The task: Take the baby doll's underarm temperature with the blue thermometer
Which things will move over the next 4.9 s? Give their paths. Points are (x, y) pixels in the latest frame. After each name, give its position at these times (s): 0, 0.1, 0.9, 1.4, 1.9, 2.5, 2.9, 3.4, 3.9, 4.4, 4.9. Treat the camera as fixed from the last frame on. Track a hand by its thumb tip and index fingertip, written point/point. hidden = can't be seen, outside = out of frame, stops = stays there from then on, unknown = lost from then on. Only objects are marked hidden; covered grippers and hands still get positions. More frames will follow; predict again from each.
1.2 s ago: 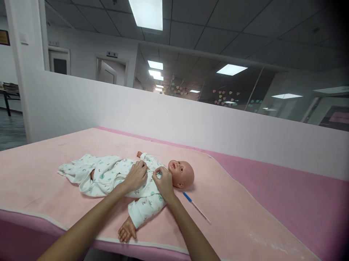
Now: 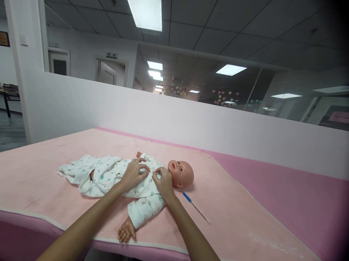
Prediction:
blue-capped thermometer: (196, 207) (196, 207) (196, 207) (196, 207) (196, 207) (196, 207) (196, 207) (191, 198) (186, 189) (152, 154) (161, 150)
left hand: (148, 172)/(151, 172) (148, 173)/(151, 172) (134, 173)/(139, 171) (133, 172)/(138, 169) (133, 175)/(137, 174) (135, 171)/(136, 171) (136, 173)/(137, 174) (135, 178)/(136, 153) (149, 171)/(151, 168) (145, 169)/(143, 175) (127, 152)/(131, 163)
right hand: (157, 173)/(156, 175) (156, 173)/(156, 175) (140, 171)/(141, 172) (141, 171)/(141, 172) (141, 171)/(141, 172) (141, 170)/(141, 172) (141, 171)/(142, 172) (180, 168)/(176, 167) (192, 194)/(191, 199) (165, 151)/(162, 155) (166, 147)/(168, 156)

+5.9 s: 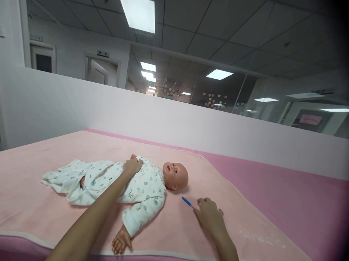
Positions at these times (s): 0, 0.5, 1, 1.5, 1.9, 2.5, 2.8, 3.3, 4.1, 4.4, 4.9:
left hand: (142, 160)/(140, 163) (147, 161)/(141, 156) (147, 164)/(143, 160) (151, 167)/(152, 168) (151, 176)/(154, 176) (155, 173)/(156, 175) (155, 175)/(156, 174) (155, 175)/(156, 175) stops
right hand: (198, 205)/(198, 202) (176, 158)/(181, 153) (181, 161)/(179, 162) (188, 191)/(185, 193) (155, 175)/(148, 169) (159, 177)/(153, 171) (160, 176)/(157, 167) (161, 176)/(159, 168) (158, 177)/(151, 174) (158, 178)/(151, 176) (159, 178)/(153, 173)

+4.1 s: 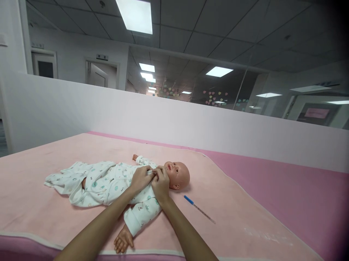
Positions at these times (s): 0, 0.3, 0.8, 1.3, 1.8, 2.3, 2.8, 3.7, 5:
left hand: (154, 173)/(154, 174) (152, 173)/(154, 174) (153, 175)/(155, 174) (153, 176)/(157, 173) (141, 168)/(143, 169) (143, 175)/(145, 174) (144, 173)/(146, 173) (141, 170)/(143, 172) (140, 176)/(143, 174)
right hand: (158, 177)/(152, 173) (158, 178)/(151, 176) (160, 177)/(153, 172) (158, 177)/(151, 173) (159, 174)/(154, 169) (148, 174)/(147, 176) (150, 173)/(149, 175) (148, 176)/(143, 177) (146, 177)/(142, 176)

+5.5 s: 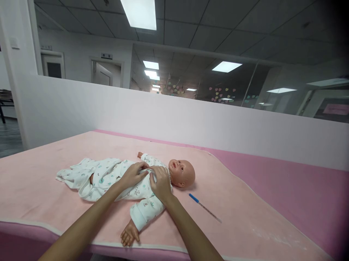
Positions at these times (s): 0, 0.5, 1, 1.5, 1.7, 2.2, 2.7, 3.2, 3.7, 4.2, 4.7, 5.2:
left hand: (148, 171)/(150, 169) (148, 170)/(150, 169) (140, 179)/(144, 171) (134, 174)/(136, 174) (134, 175)/(134, 175) (134, 175)/(136, 176) (134, 174)/(138, 172) (135, 173)/(139, 167) (159, 170)/(160, 169) (151, 157)/(153, 159) stops
right hand: (153, 174)/(149, 169) (154, 173)/(150, 172) (158, 171)/(153, 171) (158, 171)/(153, 170) (157, 171)/(153, 170) (157, 171)/(153, 170) (158, 173)/(153, 171) (160, 173)/(159, 170) (161, 175)/(156, 175) (206, 174)/(205, 170) (213, 210)/(210, 213) (158, 164)/(156, 168)

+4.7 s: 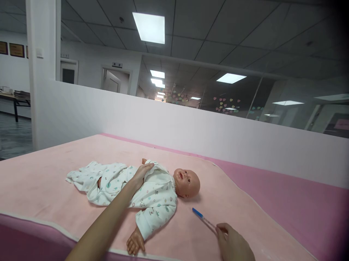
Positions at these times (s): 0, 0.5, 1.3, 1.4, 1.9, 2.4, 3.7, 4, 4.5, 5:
left hand: (155, 164)/(156, 167) (155, 164)/(157, 167) (156, 167)/(161, 167) (157, 167)/(159, 168) (155, 169)/(156, 168) (156, 176)/(157, 166) stops
right hand: (219, 225)/(216, 228) (163, 172)/(161, 176) (165, 175)/(161, 176) (165, 175)/(161, 176) (163, 176)/(161, 177) (165, 177)/(162, 176) (189, 172)/(185, 178) (190, 173)/(185, 171) stops

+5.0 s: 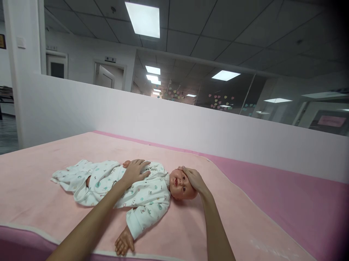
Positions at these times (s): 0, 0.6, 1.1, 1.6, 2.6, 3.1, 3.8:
right hand: (183, 167)/(178, 168) (182, 167)/(177, 169) (182, 168)/(177, 170) (182, 168)/(181, 164) (182, 168)/(182, 162) (181, 168)/(178, 172) (182, 168)/(184, 159)

